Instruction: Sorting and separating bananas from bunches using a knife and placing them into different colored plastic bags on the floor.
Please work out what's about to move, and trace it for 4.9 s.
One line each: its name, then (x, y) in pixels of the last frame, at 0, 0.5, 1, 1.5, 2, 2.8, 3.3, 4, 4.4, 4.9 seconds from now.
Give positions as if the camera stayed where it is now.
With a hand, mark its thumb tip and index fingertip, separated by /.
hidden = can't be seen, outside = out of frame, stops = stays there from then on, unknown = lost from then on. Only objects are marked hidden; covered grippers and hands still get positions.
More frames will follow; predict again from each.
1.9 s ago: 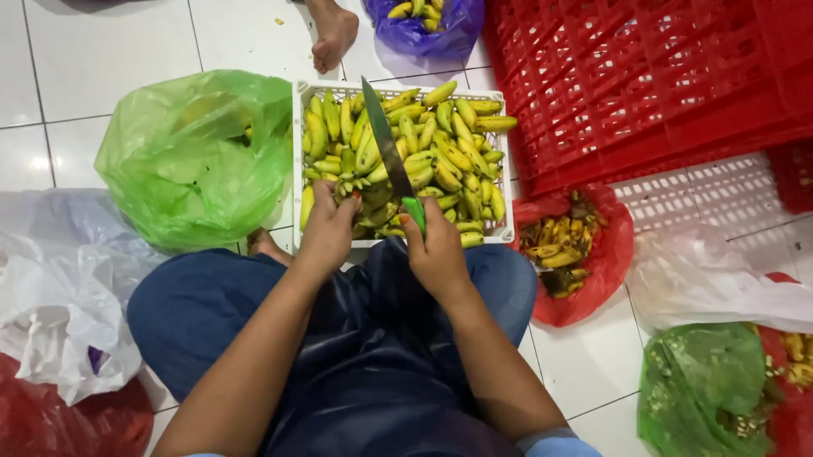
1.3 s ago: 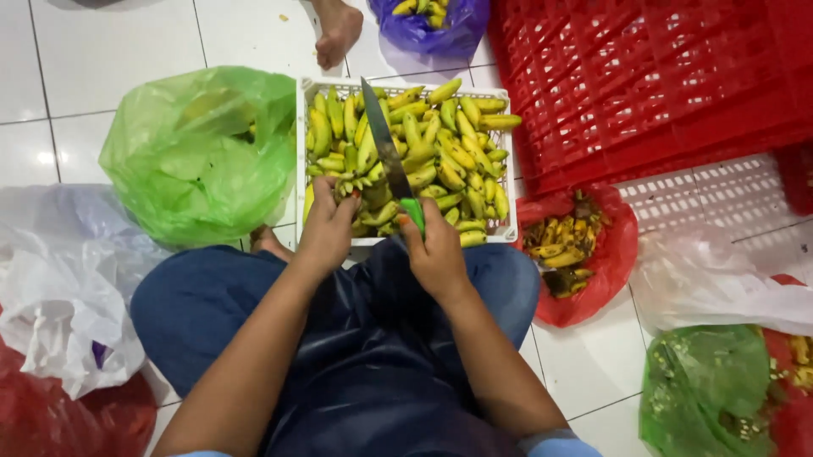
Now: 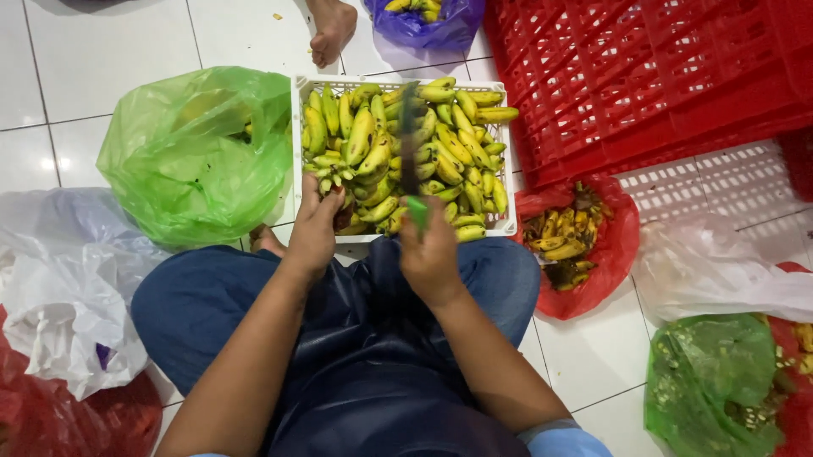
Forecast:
knife with green handle: (409, 159) (421, 151) (389, 156) (374, 182) (374, 177) (387, 164) (399, 167) (384, 169) (381, 178) (392, 161)
banana bunch stalk: (335, 175) (345, 187) (340, 186) (343, 193) (337, 197) (337, 196) (336, 190) (339, 193) (341, 195) (323, 184)
left hand: (337, 192)/(341, 181) (340, 204)/(338, 180) (336, 196)/(341, 179) (340, 203)/(343, 185) (331, 204)/(333, 183) (328, 208)/(331, 187) (344, 196)/(343, 193) (328, 208)/(340, 171) (322, 217)/(342, 173) (332, 190)/(321, 185)
right hand: (405, 218)/(404, 202) (418, 212)/(413, 200) (396, 218)/(394, 214) (390, 231)/(393, 232) (392, 229)/(393, 211) (400, 225)/(401, 211) (399, 227)/(406, 208) (402, 222)/(402, 201) (397, 226)/(402, 209) (398, 220)/(401, 201)

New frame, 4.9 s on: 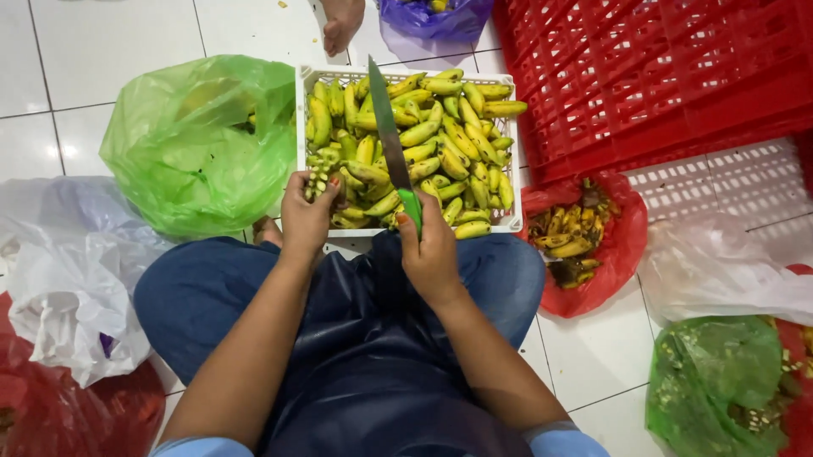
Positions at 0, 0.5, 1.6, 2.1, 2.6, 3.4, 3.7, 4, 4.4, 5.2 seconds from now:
knife with green handle: (394, 152) (345, 161) (265, 273) (263, 282) (306, 230) (449, 147) (462, 138) stops
banana bunch stalk: (324, 175) (318, 189) outside outside hidden hidden hidden hidden hidden hidden
left hand: (333, 182)/(322, 176) (329, 193)/(324, 194) outside outside outside (317, 198)/(311, 194) (338, 196)/(339, 189) (418, 220)/(429, 210) (422, 216)/(417, 193) (424, 200)/(410, 178)
right hand: (399, 213)/(403, 193) (378, 217)/(384, 199) (375, 247)/(375, 240) (381, 255)/(378, 244) (407, 233)/(406, 216) (464, 218)/(468, 202) (460, 225)/(454, 196) (456, 215)/(452, 191) (457, 208)/(452, 185) (449, 128)/(447, 95)

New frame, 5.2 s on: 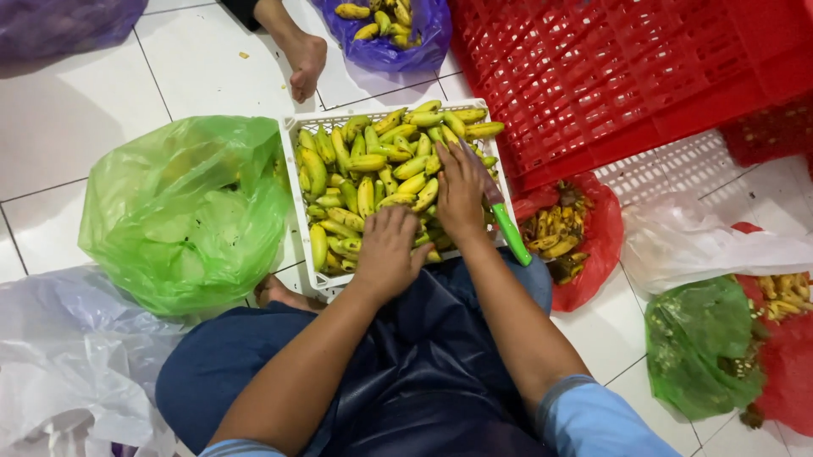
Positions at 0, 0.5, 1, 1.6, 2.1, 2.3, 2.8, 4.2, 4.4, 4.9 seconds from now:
light green plastic bag: (188, 212) (188, 212) (188, 212) (188, 212) (188, 212) (188, 212) (188, 212) (171, 219) (163, 220) (126, 196)
white plastic bag: (79, 368) (79, 368) (79, 368) (79, 368) (79, 368) (79, 368) (98, 382) (63, 385) stops
small yellow banana: hidden hidden (464, 160) (464, 173) (393, 191) (335, 219) (159, 393) hidden hidden hidden
left hand: (432, 248)/(415, 229) (404, 210)/(396, 193) (345, 177)/(329, 171) (343, 179)/(333, 168) (333, 173)/(314, 159) (257, 197)/(240, 179) outside (230, 202)/(201, 187) (175, 165)/(146, 157) (67, 127)/(1, 128)
right hand: (441, 172)/(436, 142) (395, 153)/(401, 142) (463, 168)/(473, 152) (476, 179)/(478, 163) (406, 195)/(404, 179) (354, 218)/(348, 205) (181, 381)/(162, 372) (318, 261)/(302, 251) (260, 247)/(254, 236) (235, 194)/(242, 196)

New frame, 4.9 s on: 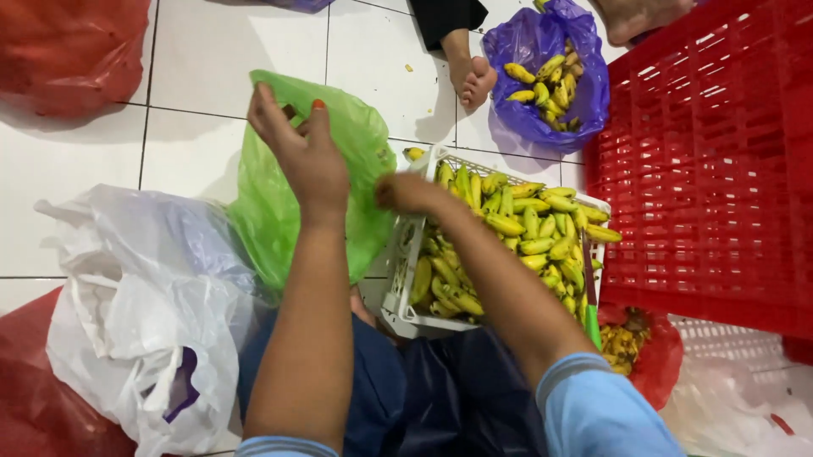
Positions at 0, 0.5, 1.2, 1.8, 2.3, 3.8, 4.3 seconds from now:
knife with green handle: (589, 298) (589, 298) (589, 298) (589, 298) (589, 298) (614, 364) (611, 362)
light green plastic bag: (311, 178) (295, 182) (303, 205) stops
small yellow-green banana: (414, 154) (428, 157) (454, 162) (572, 326) (566, 319) hidden hidden
small yellow banana: hidden hidden hidden (443, 215) (507, 315) hidden hidden
left hand: (318, 105)/(261, 80) (351, 109)/(343, 107) (384, 200)/(386, 190) (446, 231)/(429, 214) (502, 323)/(508, 298) (556, 382)/(568, 365) (603, 315)/(606, 295)
right hand: (378, 203)/(380, 205) (411, 156)/(413, 158) (440, 163)/(449, 158) (570, 337)/(574, 311) (560, 347)/(572, 324) (624, 428)/(646, 414) (631, 427)/(646, 413)

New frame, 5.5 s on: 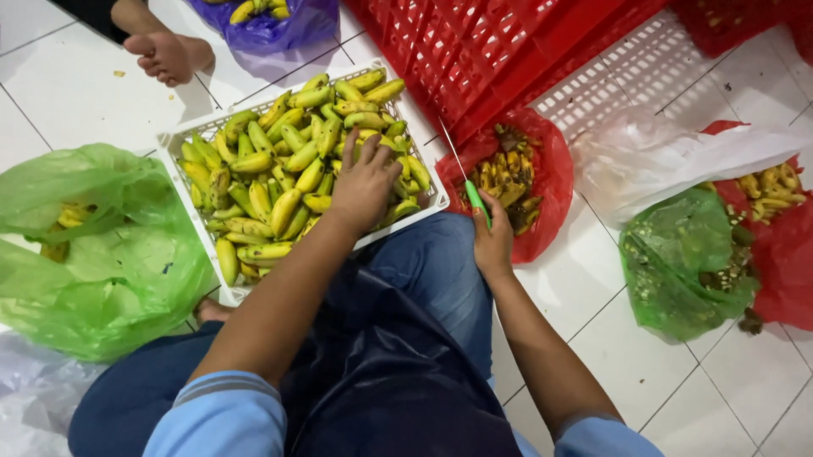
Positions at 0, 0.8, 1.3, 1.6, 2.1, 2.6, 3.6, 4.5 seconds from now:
knife with green handle: (462, 174) (432, 159) (427, 167) (425, 165) (423, 165) (422, 164) (472, 193) (446, 176)
small greenish banana: hidden (212, 188) (235, 127) (245, 141) hidden hidden hidden hidden
left hand: (388, 184)/(390, 175) (226, 204)/(210, 183) (239, 140)/(229, 129) (238, 157)/(238, 126) (215, 162)/(200, 157) (214, 166)/(192, 134) (184, 246)/(178, 264) (117, 226)/(111, 230)
right hand: (476, 209)/(478, 189) (441, 201)/(449, 172) (434, 203)/(441, 173) (432, 200)/(441, 173) (430, 203)/(438, 175) (432, 203)/(439, 178) (493, 230)/(502, 210) (413, 204)/(422, 220)

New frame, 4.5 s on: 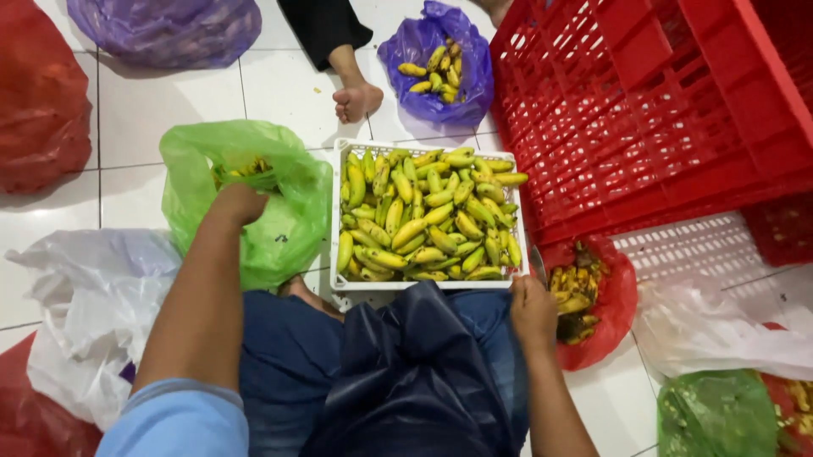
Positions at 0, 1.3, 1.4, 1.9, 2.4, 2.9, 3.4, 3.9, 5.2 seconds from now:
white plastic bag: (91, 320) (91, 320) (91, 320) (91, 320) (91, 320) (91, 320) (91, 320) (143, 329) (121, 354)
brown-spotted overripe banana: hidden (248, 211) (255, 224) (350, 191) (351, 200) (320, 205) (73, 309) (203, 292) (88, 405)
left hand: (265, 201)/(253, 203) (240, 219)/(228, 223) (254, 219)/(243, 226) (342, 201)/(355, 183) (344, 202)/(355, 189) (311, 192)/(328, 189) (59, 303)/(70, 287) (198, 287)/(212, 290) (64, 388)/(105, 375)

